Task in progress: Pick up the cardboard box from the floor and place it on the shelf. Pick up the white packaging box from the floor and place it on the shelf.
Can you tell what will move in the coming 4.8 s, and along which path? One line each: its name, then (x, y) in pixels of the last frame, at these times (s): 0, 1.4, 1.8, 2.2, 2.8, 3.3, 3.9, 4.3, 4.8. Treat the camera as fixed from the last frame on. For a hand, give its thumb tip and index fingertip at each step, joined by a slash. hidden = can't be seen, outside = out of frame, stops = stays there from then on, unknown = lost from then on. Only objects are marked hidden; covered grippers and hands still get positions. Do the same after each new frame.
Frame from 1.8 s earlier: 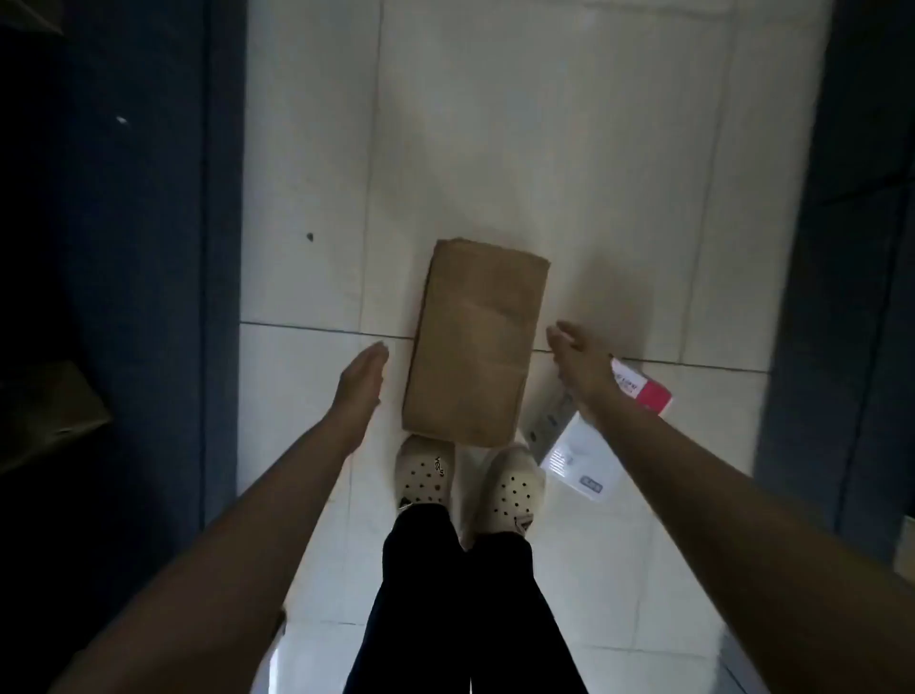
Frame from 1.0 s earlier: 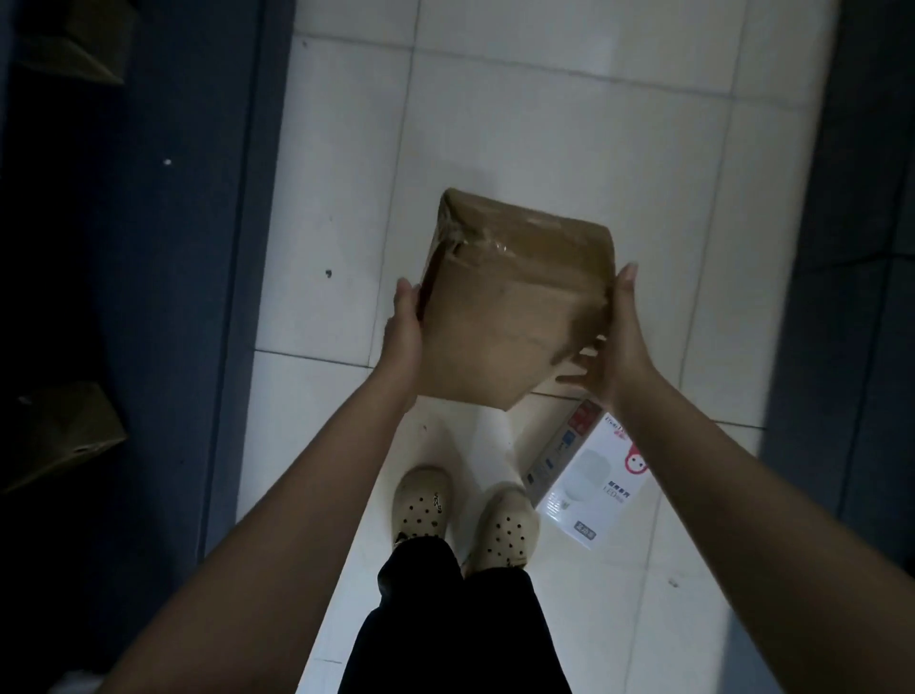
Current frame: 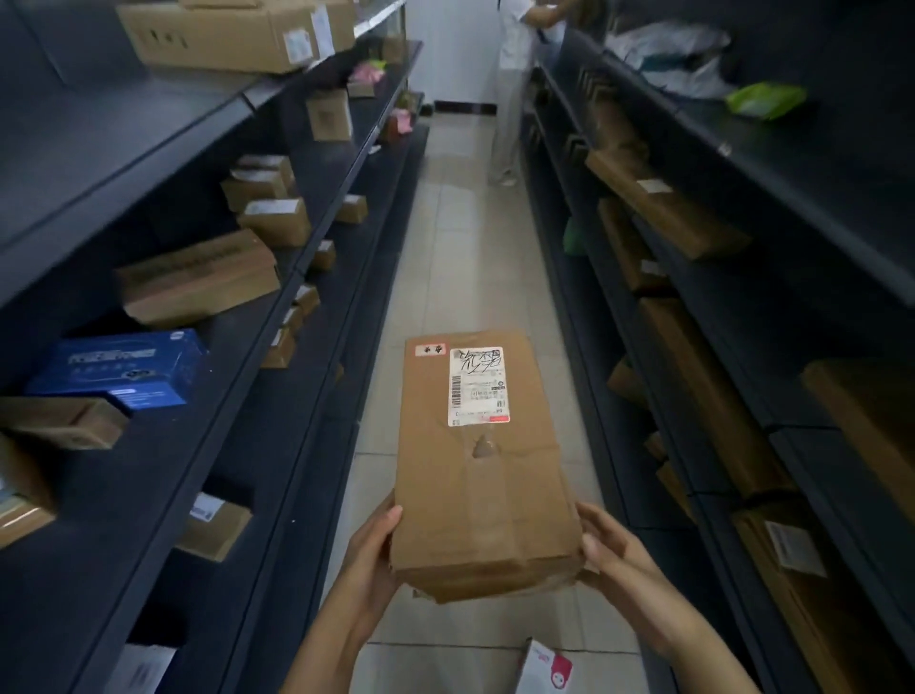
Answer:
brown cardboard box: (483, 461) (545, 435) (523, 299) (567, 267) (726, 177) (805, 188) (809, 197) (809, 197) hidden
left hand: (411, 501)/(420, 488) (448, 334)/(480, 323) (396, 188)/(391, 203) (509, 202)/(517, 215) (683, 91)/(694, 107) (770, 79)/(774, 103) (790, 45)/(793, 60) (775, 249)/(789, 275) (702, 492)/(694, 511)
right hand: (567, 553)/(551, 501) (531, 346)/(499, 338) (537, 212)/(528, 221) (596, 196)/(584, 214) (766, 103)/(751, 121) (833, 95)/(820, 117) (852, 128)/(867, 154) (750, 312)/(759, 339) (626, 552)/(621, 576)

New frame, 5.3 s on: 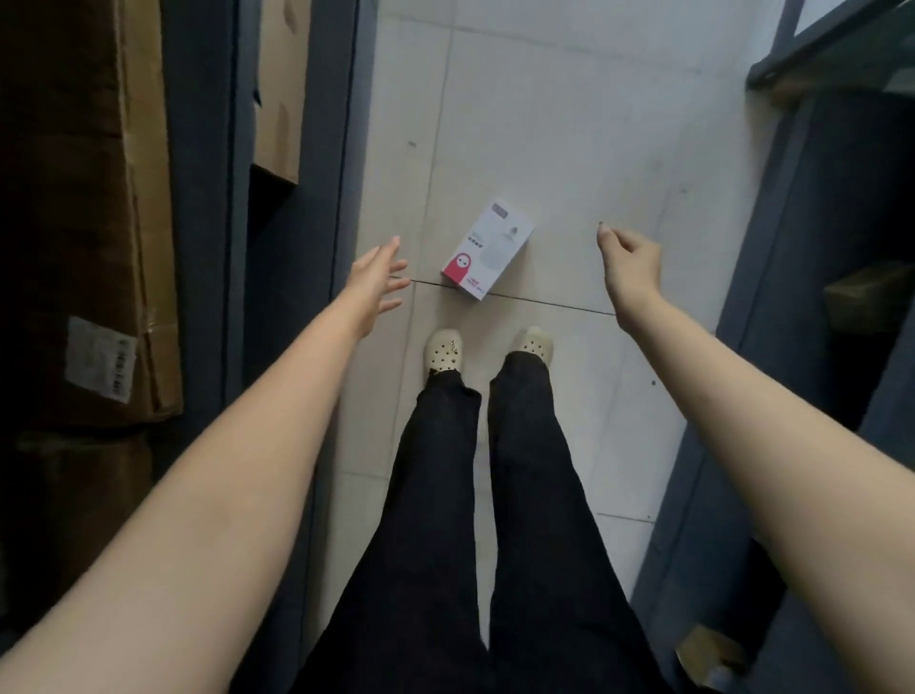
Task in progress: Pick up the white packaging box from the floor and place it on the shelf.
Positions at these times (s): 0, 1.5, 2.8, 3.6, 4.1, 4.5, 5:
white and pink packaging box: (488, 249) (522, 220) outside outside outside outside outside
left hand: (400, 239)/(398, 247) (485, 254)/(477, 247) unknown
right hand: (599, 232)/(605, 239) (504, 213)/(575, 222) unknown

